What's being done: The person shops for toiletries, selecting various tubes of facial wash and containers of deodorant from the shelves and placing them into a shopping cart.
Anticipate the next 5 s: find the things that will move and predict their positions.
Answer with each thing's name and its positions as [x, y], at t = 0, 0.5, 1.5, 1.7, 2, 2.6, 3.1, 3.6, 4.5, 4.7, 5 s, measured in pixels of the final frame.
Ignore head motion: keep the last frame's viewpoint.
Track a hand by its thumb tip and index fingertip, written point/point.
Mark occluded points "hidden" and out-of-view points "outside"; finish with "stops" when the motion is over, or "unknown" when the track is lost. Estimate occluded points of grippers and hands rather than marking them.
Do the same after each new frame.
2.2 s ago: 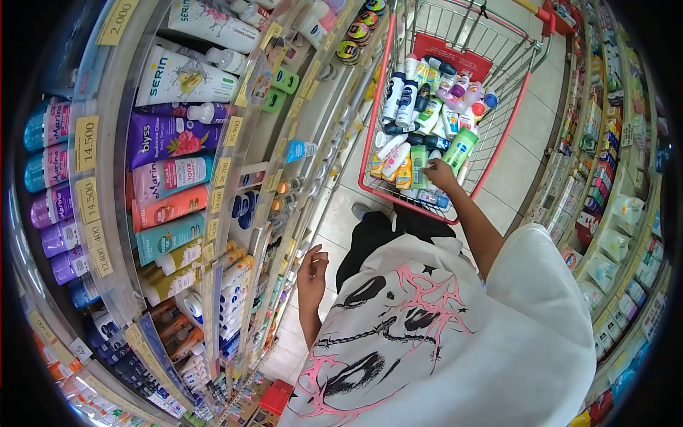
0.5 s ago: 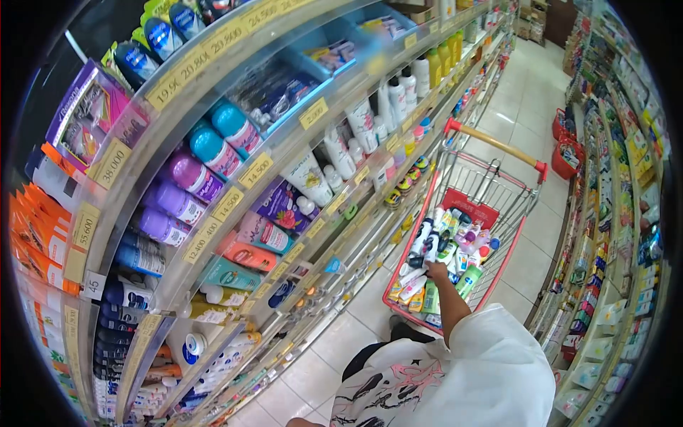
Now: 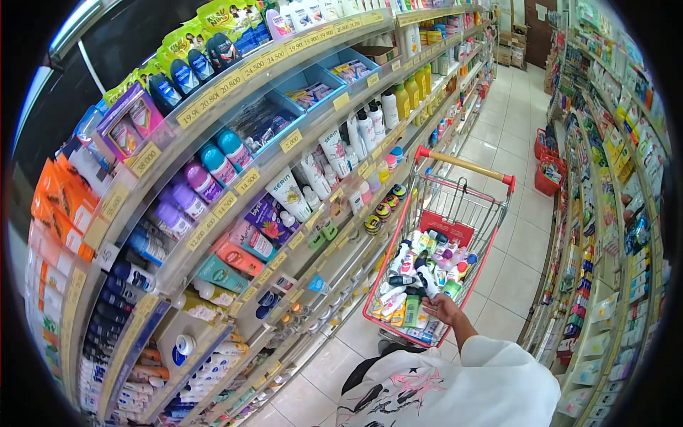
Nivea Men deodorant spray can: hidden [431, 291] [438, 287] [443, 268] [436, 263] [291, 252] [171, 239] [86, 137] [87, 166] [84, 171] [88, 165]

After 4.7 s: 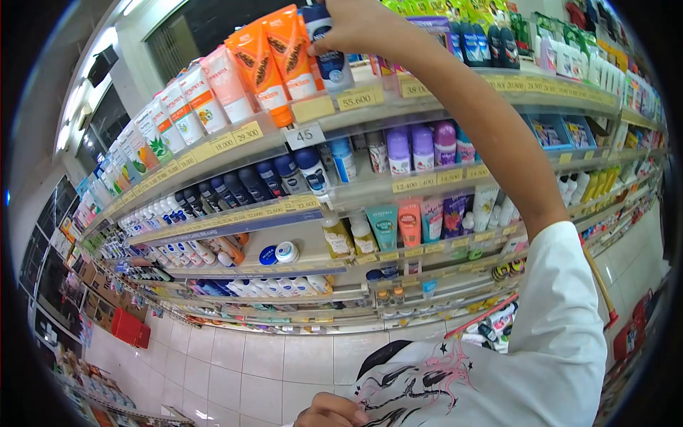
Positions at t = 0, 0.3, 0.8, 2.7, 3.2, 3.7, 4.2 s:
Nivea Men deodorant spray can: hidden hidden hidden [512, 319] [541, 195] outside [351, 25]
right hand: [324, 45]/[337, 6] [328, 40]/[338, 1] [328, 36]/outside [511, 319]/[505, 316] [559, 197]/[534, 186] outside [345, 22]/outside

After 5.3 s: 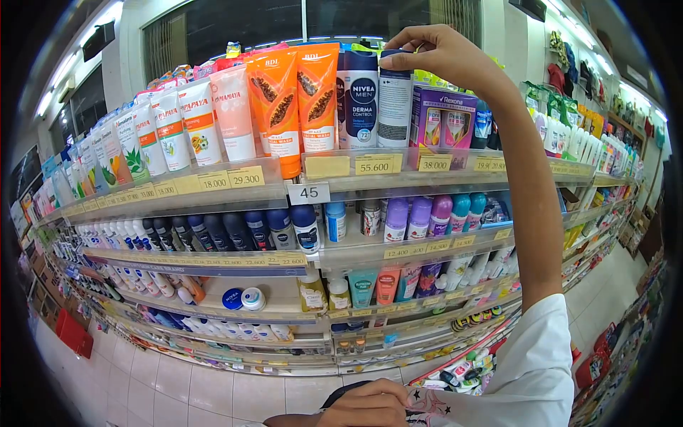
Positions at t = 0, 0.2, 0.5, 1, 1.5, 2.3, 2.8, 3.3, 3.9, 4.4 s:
left hand: outside outside outside outside outside outside outside outside outside [527, 405]/[550, 384]
right hand: [388, 68]/[392, 52] [387, 71]/[400, 54] [399, 76]/[397, 53] [389, 76]/[407, 52] [397, 79]/[401, 51] [371, 67]/[383, 38] [349, 70]/[359, 47] [357, 62]/[369, 46] [565, 164]/[545, 155] [505, 348]/[502, 358]

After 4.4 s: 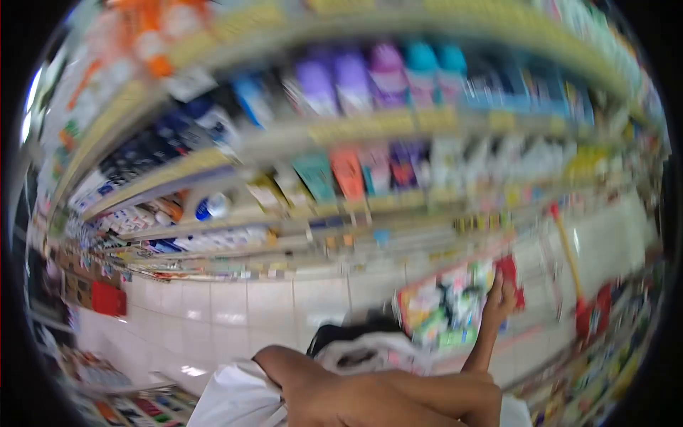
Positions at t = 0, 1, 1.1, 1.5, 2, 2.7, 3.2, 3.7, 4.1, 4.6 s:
red-rimmed wire shopping cart: [480, 296] [492, 307] [492, 306] [496, 302] [505, 313] [505, 323] [503, 328] [490, 336] [488, 329] [495, 325]
left hand: outside [310, 405]/[311, 400] [321, 407]/[322, 401] [416, 345]/[403, 340] [423, 351]/[416, 347] [424, 342]/[421, 350] [419, 350]/[419, 357] [404, 361]/[406, 366] [402, 361]/[399, 357] [411, 355]/[413, 351]
right hand: [500, 277]/[494, 289] [473, 341]/[480, 338] [489, 332]/[497, 331] [507, 334]/[509, 334] [508, 352]/[512, 349] [512, 343]/[516, 341] [483, 364]/[496, 357] [472, 376]/[485, 367] [485, 365]/[498, 359] [496, 355]/[504, 346]

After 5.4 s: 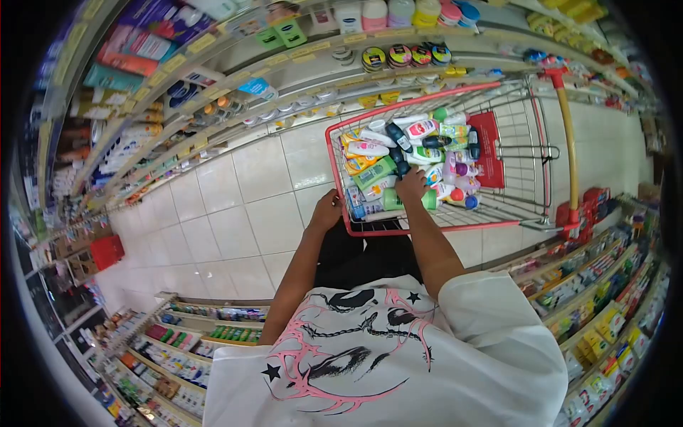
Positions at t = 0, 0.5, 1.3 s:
red-rimmed wire shopping cart: [443, 160] [455, 154] [406, 141]
dark teal roll-on deodorant: [400, 162] [441, 167] [317, 120]
left hand: [343, 199]/[340, 198] [360, 189]/[348, 193] [271, 101]/[300, 107]
right hand: [398, 181]/[414, 171] [443, 173]/[444, 162] [361, 110]/[342, 98]

